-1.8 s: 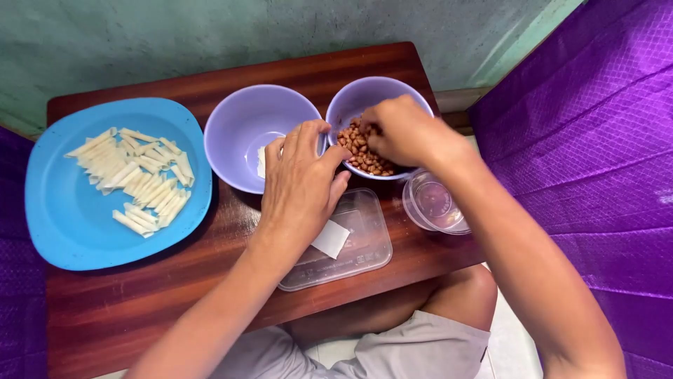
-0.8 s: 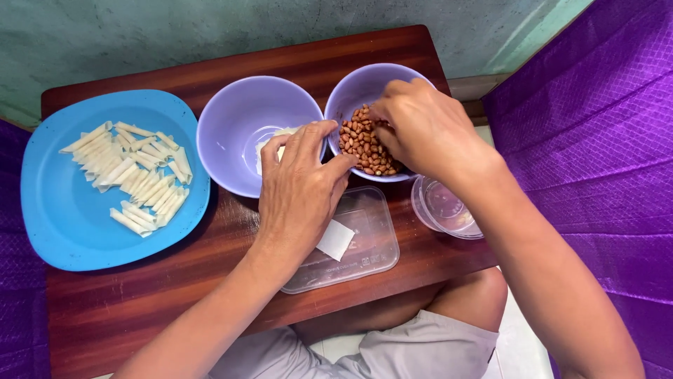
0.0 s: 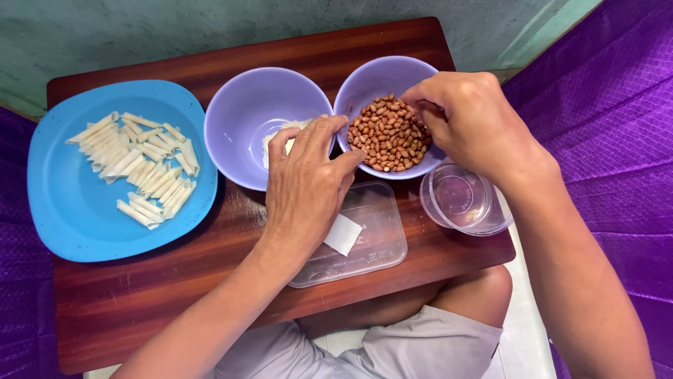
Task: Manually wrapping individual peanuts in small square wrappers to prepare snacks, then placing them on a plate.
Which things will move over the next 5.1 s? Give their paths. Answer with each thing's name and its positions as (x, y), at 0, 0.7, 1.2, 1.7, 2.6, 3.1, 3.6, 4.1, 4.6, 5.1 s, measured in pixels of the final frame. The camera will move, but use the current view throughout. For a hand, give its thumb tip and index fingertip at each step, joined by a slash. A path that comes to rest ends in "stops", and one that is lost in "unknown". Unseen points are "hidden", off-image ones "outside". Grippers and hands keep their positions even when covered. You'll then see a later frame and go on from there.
left hand: (351, 168)/(360, 158) (356, 165)/(365, 159) (359, 165)/(368, 157) (347, 249)/(352, 240) (334, 261)/(334, 254) (333, 260)/(332, 254) (334, 261)/(333, 256) (338, 260)/(337, 255) (338, 260)/(335, 259) (333, 256)/(334, 246)
right hand: (431, 114)/(409, 93) (433, 132)/(413, 119) (416, 134)/(408, 116) (381, 257)/(363, 243) (349, 252)/(346, 250) (349, 254)/(345, 249) (347, 259)/(342, 255) (343, 255)/(343, 253) (349, 262)/(346, 261) (346, 259)/(343, 256)

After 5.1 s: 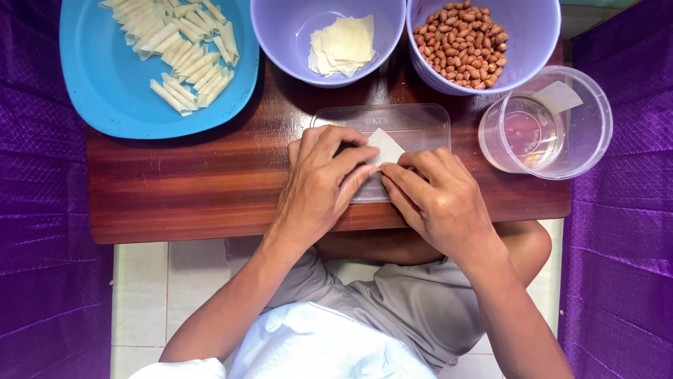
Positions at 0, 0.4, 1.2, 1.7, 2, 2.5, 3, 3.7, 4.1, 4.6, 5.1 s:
left hand: (375, 169)/(378, 159) (373, 171)/(375, 166) (377, 168)/(377, 165) (377, 162)/(377, 159) (378, 161)/(376, 158) (378, 161)/(378, 154) (379, 159)/(380, 144) (379, 156)/(377, 151) (378, 159)/(377, 154) (373, 173)/(370, 171) (376, 166)/(373, 161)
right hand: (389, 176)/(386, 172) (387, 171)/(384, 167) (387, 168)/(387, 167) (386, 163)/(386, 162) (389, 163)/(386, 161) (388, 160)/(386, 156) (388, 157)/(388, 154) (389, 156)/(387, 151) (390, 153)/(390, 150) (386, 170)/(386, 170) (387, 161)/(386, 156)

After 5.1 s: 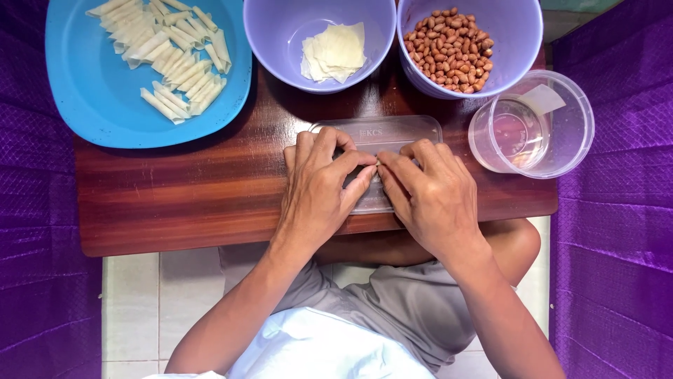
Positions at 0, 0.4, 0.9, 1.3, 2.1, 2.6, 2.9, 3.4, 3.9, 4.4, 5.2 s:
small white square wrapper: (376, 163) (369, 160) (376, 168) (388, 198) (460, 169) (459, 187) (451, 183) (413, 184) (262, 189) (178, 210) (24, 138)
left hand: (375, 170)/(371, 165) (367, 162)/(366, 153) (349, 164)/(363, 153) (384, 204)/(388, 187) (459, 178)/(452, 174) (455, 197)/(452, 192) (447, 195)/(442, 188) (419, 203)/(403, 190) (272, 215)/(258, 200) (201, 235)/(172, 203) outside
right hand: (385, 164)/(384, 159) (383, 163)/(381, 161) (385, 176)/(377, 172) (389, 195)/(379, 198) (540, 189)/(573, 136) (469, 195)/(508, 152) (465, 203)/(497, 163) (433, 206)/(469, 156) (296, 195)/(292, 175) (217, 221)/(206, 213) (71, 130)/(94, 125)

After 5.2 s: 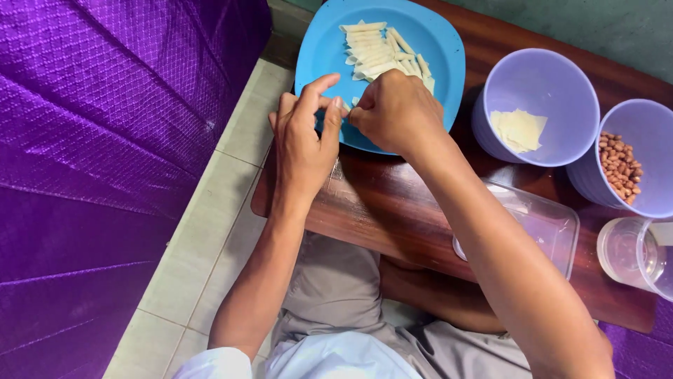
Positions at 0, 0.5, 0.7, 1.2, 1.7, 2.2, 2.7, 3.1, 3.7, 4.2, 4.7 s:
small white square wrapper: (346, 109) (351, 116) (351, 115) (360, 120) (362, 121) (355, 118) (354, 115) (357, 118) (364, 125) (363, 125) (531, 232)
left hand: (341, 106)/(339, 76) (345, 102)/(347, 78) (344, 100)/(346, 80) (345, 99)/(354, 82) (345, 98)/(353, 86) (344, 99)/(353, 87) (345, 99)/(354, 86) (344, 99)/(351, 78) (357, 126)/(363, 116) (354, 127)/(358, 116) (513, 231)/(510, 223)
right hand: (356, 116)/(368, 119) (366, 118)/(371, 121) (367, 117)/(368, 119) (376, 117)/(378, 120) (380, 124)/(380, 124) (371, 124)/(371, 122) (372, 125)/(370, 121) (387, 117)/(391, 111) (410, 145)/(413, 139) (420, 147)/(421, 139) (538, 247)/(534, 230)

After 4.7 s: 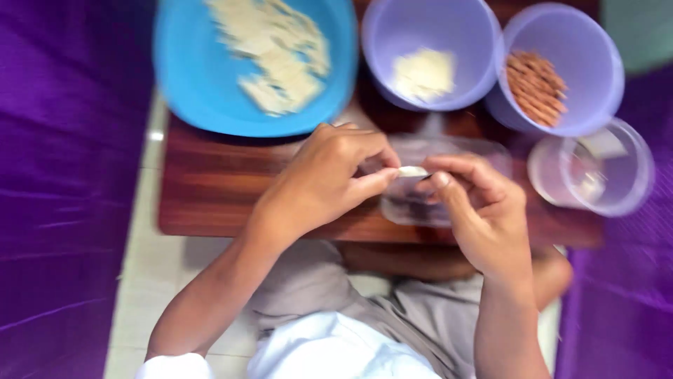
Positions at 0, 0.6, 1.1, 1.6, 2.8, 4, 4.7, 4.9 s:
small white square wrapper: (412, 172) (464, 180) (460, 175) (461, 173) (461, 171) (459, 174) (453, 170) (453, 170)
left hand: (391, 177)/(388, 168) (434, 191)/(435, 176) (446, 195)/(444, 188) (443, 191)/(448, 183) (449, 194)/(448, 186) (443, 192)/(447, 183) stops
right hand: (438, 182)/(432, 164) (478, 193)/(479, 186) (461, 199)/(462, 189) (463, 203)/(465, 186) (461, 200)/(460, 187) (461, 195)/(460, 188) (458, 188)/(457, 182) (457, 190)/(454, 182)

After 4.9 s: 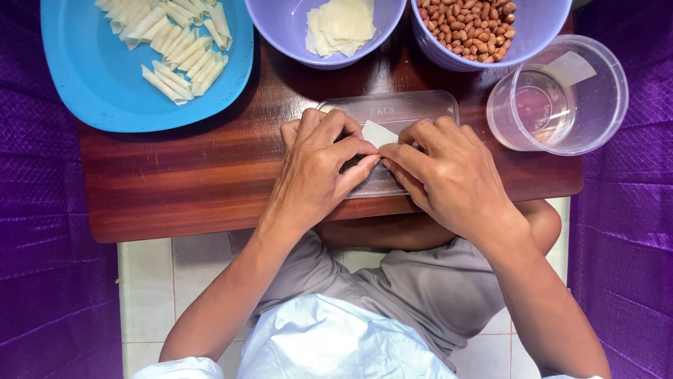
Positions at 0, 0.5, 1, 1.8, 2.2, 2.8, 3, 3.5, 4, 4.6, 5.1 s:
small white square wrapper: (377, 137) (377, 136) (375, 134) (371, 135) (371, 135) (379, 148) (381, 148) (379, 147) (367, 146) (411, 168) (419, 183)
left hand: (377, 161)/(376, 154) (375, 161)/(373, 155) (372, 158)/(370, 148) (368, 153)/(365, 147) (369, 150)/(367, 140) (374, 162)/(374, 154) (375, 161)/(374, 155) (373, 157)/(372, 151) (360, 145)/(359, 128) (408, 186)/(411, 163) (419, 214)/(422, 179)
right hand: (391, 158)/(386, 150) (394, 160)/(389, 151) (386, 152)/(380, 142) (385, 150)/(383, 141) (382, 146)/(378, 135) (389, 155)/(392, 151) (392, 158)/(390, 151) (386, 153)/(385, 146) (382, 145)/(378, 134) (420, 177)/(409, 176) (428, 192)/(419, 190)

